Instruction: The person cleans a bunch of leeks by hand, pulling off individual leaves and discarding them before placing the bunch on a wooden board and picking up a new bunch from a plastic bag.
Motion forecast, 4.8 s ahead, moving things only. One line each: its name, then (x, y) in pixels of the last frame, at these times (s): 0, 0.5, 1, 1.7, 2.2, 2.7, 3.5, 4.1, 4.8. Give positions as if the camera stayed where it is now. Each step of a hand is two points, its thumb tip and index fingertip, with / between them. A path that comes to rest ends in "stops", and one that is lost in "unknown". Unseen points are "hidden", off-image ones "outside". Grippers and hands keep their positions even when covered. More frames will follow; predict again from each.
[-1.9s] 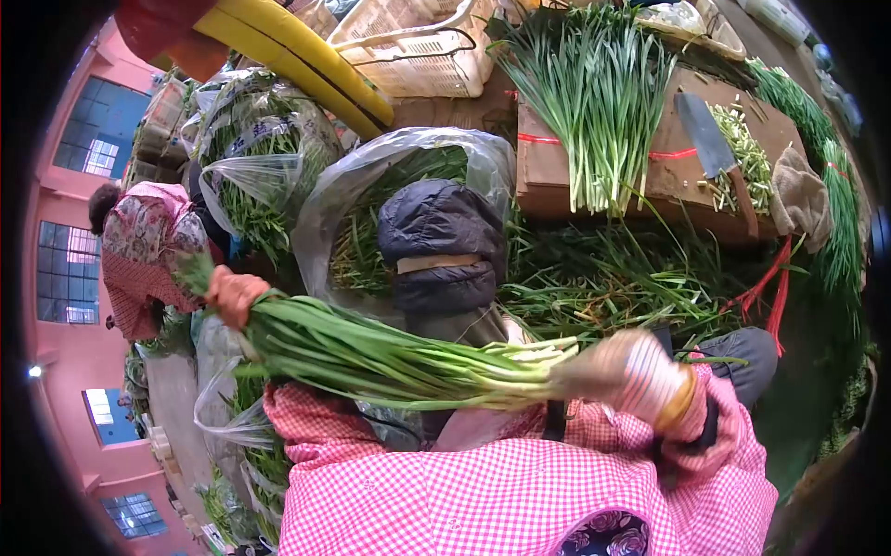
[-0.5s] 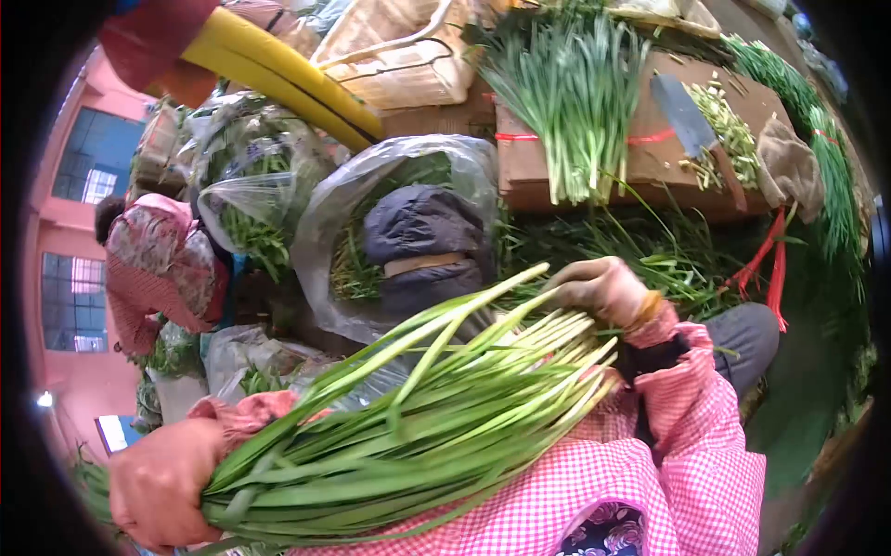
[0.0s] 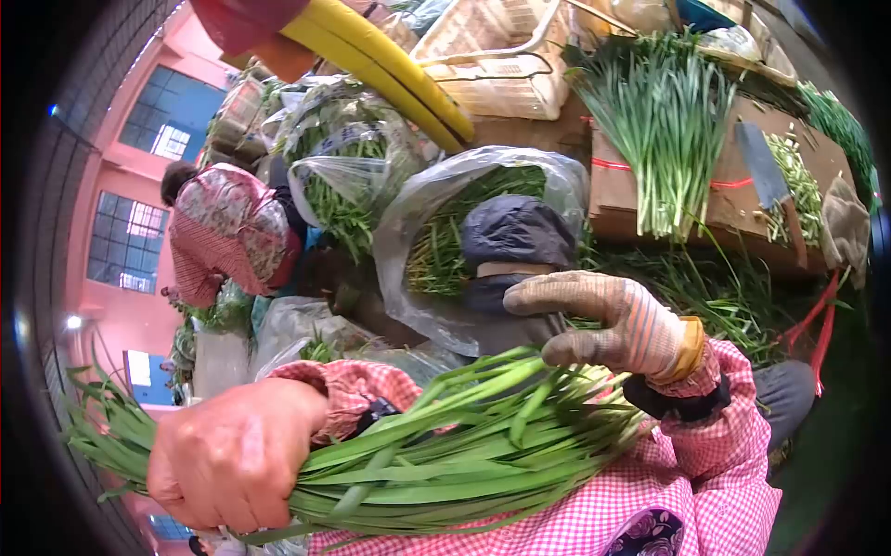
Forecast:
bunch of green leeks: (411, 459) (452, 293) (488, 272) (484, 268) (525, 191) (618, 170) (673, 133) (670, 136) (668, 138)
left hand: (192, 505)/(206, 508) (284, 96)/(291, 109) (353, 133)/(363, 140) (318, 124)/(331, 131) (417, 17)/(421, 23) (570, 3)/(574, 12) (642, 3)/(629, 16) (617, 108)/(597, 135) (669, 166)/(646, 166)
right hand: (556, 353)/(528, 297) (693, 326)/(569, 328) (705, 254)/(729, 235) (653, 241)/(646, 215) (669, 274)/(600, 256) (690, 286)/(626, 272) (710, 188)/(690, 186) (679, 172)/(680, 176) (689, 194)/(698, 183)

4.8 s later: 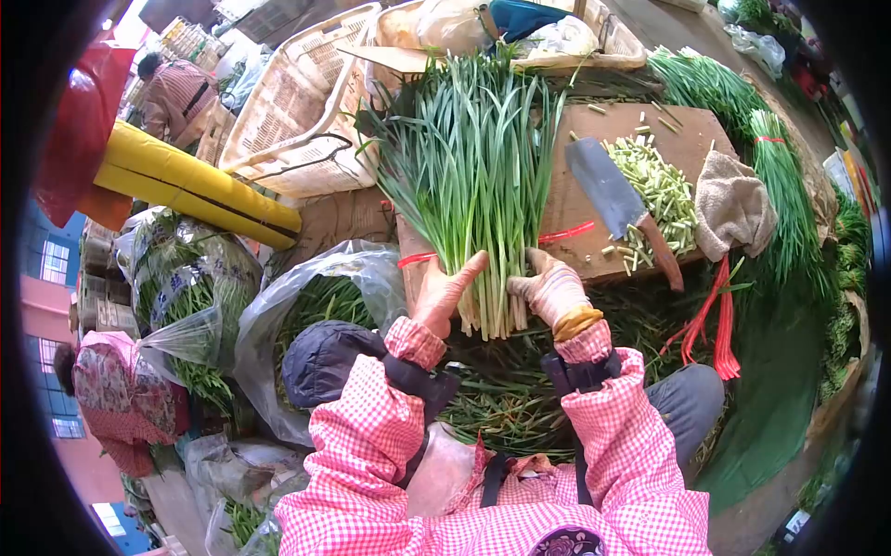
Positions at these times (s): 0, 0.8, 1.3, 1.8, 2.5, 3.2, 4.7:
bunch of green leeks: (480, 202) (471, 197) (467, 189) (476, 199) (457, 184) stops
left hand: (477, 256)/(456, 252) (471, 253)/(458, 244) (462, 245)/(443, 250) (480, 255)/(452, 244) (253, 316)/(274, 290) (290, 401)/(308, 407) (274, 400)/(277, 396)
right hand: (508, 280)/(521, 253) (501, 276)/(520, 248) (516, 281)/(535, 261) (509, 383)/(505, 374) (510, 369)/(508, 371) (416, 337)/(420, 333) (269, 396)/(255, 378)

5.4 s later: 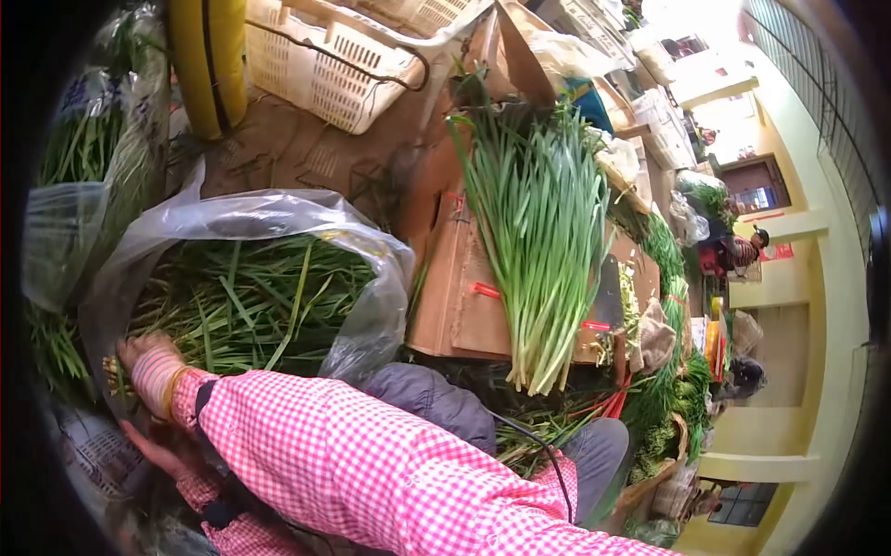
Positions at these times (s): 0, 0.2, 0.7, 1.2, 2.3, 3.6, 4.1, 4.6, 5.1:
bunch of green leeks: (223, 320) (224, 321) (209, 319) (205, 325) (210, 331) (79, 210) (155, 56) (359, 66) (330, 131)
left hand: (127, 416)/(134, 398) (156, 416)/(133, 407) (143, 420)/(149, 399) (111, 393)/(123, 353) (144, 335)/(146, 311) (135, 326)/(131, 309) (58, 358)/(48, 335) outside/(374, 550) unknown
right hand: (163, 413)/(127, 341) (160, 405)/(122, 331) (138, 374)/(129, 339) (146, 393)/(118, 326) (126, 394)/(113, 348) (291, 450)/(277, 422) (502, 250)/(439, 200) (726, 91)/(700, 42) unknown

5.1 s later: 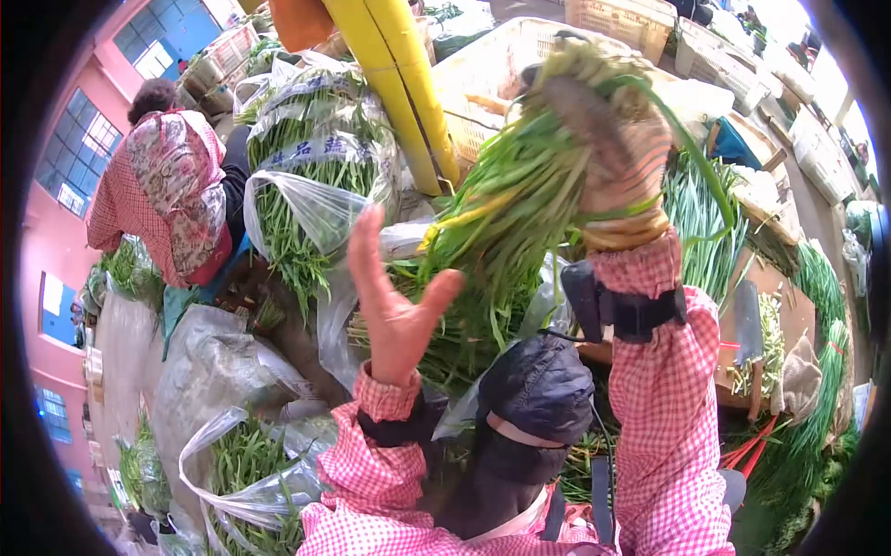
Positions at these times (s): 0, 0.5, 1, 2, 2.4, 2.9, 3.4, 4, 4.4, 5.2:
bunch of green leeks: (515, 188) (525, 166) (606, 446) (721, 441) (760, 450) (825, 469) (820, 454) (830, 423) (816, 413) (804, 484)
left hand: (437, 269)/(384, 226) (440, 321)/(449, 290) (413, 398)/(587, 364) (650, 458)/(657, 467) (698, 481)/(697, 447) (794, 512)/(813, 457) (803, 496)/(829, 448) (796, 472)/(813, 424) (799, 444)/(812, 392) (796, 483)/(810, 429)
right hand: (593, 101)/(566, 70) (601, 97)/(600, 71) (625, 418)/(639, 441) (793, 439)/(783, 411) (823, 437)/(812, 414) unknown

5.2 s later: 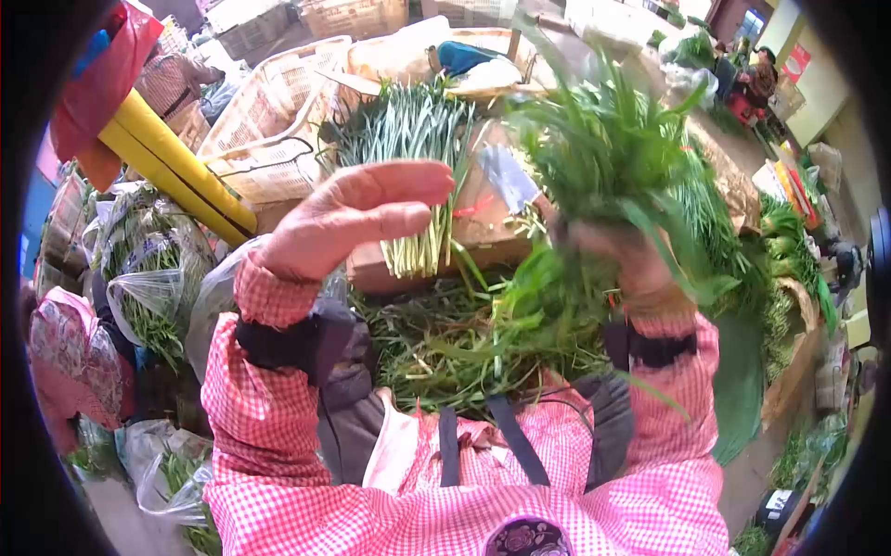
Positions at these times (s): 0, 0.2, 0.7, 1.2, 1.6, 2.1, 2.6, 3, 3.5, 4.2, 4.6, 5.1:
bunch of green leeks: (585, 229) (615, 234) (515, 290) (562, 301) (551, 332) (282, 355) (239, 371) (198, 293) (187, 316) (247, 337) (255, 322) (249, 320)
left hand: (422, 218)/(445, 172) (412, 254)/(446, 200) (329, 269)/(358, 251) (471, 356)/(501, 216) (622, 354)/(612, 201) (120, 226)/(146, 186) (96, 237)/(103, 240) (60, 251)/(66, 249) (75, 274)/(91, 269) (97, 283)/(107, 294) (86, 306)/(99, 304) (96, 309)/(105, 307)
right hand: (594, 229)/(582, 207) (632, 199)/(626, 161) (514, 275)/(534, 244) (555, 284)/(553, 252) (582, 139)/(559, 70) (384, 343)/(347, 368) (424, 454)/(391, 416) (459, 398)/(454, 309) (255, 375)/(279, 245) (433, 396)/(437, 376) (497, 408)/(487, 363) (389, 417)/(383, 413)

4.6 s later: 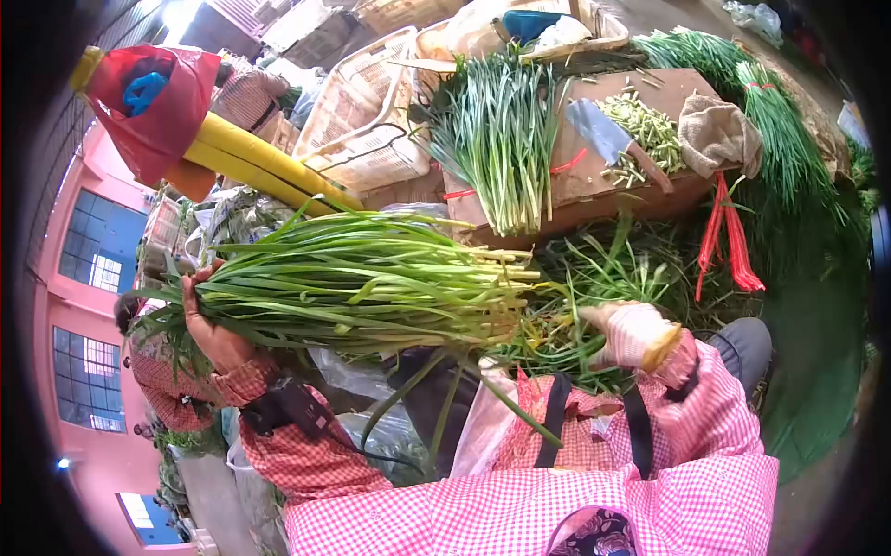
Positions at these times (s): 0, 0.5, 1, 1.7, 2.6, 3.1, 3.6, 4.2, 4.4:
bunch of green leeks: (355, 282) (352, 284) (401, 308) (391, 333) (347, 349) (337, 345) (334, 352) (322, 418) (301, 422)
left hand: (186, 280)/(199, 276) (198, 286)/(207, 283) (247, 313)/(257, 308) (256, 349)/(257, 341) (203, 334)/(201, 342) (192, 313)/(190, 324) (179, 323)/(178, 329) (135, 413)/(158, 440) (140, 419)/(161, 438)
right hand: (597, 364)/(589, 317) (487, 373)/(482, 369) (625, 355)/(625, 349) (592, 316)/(583, 309) (508, 328)/(507, 301) (431, 297)/(421, 272) (617, 323)/(619, 314) (475, 294)/(449, 256) (378, 366)/(361, 330)

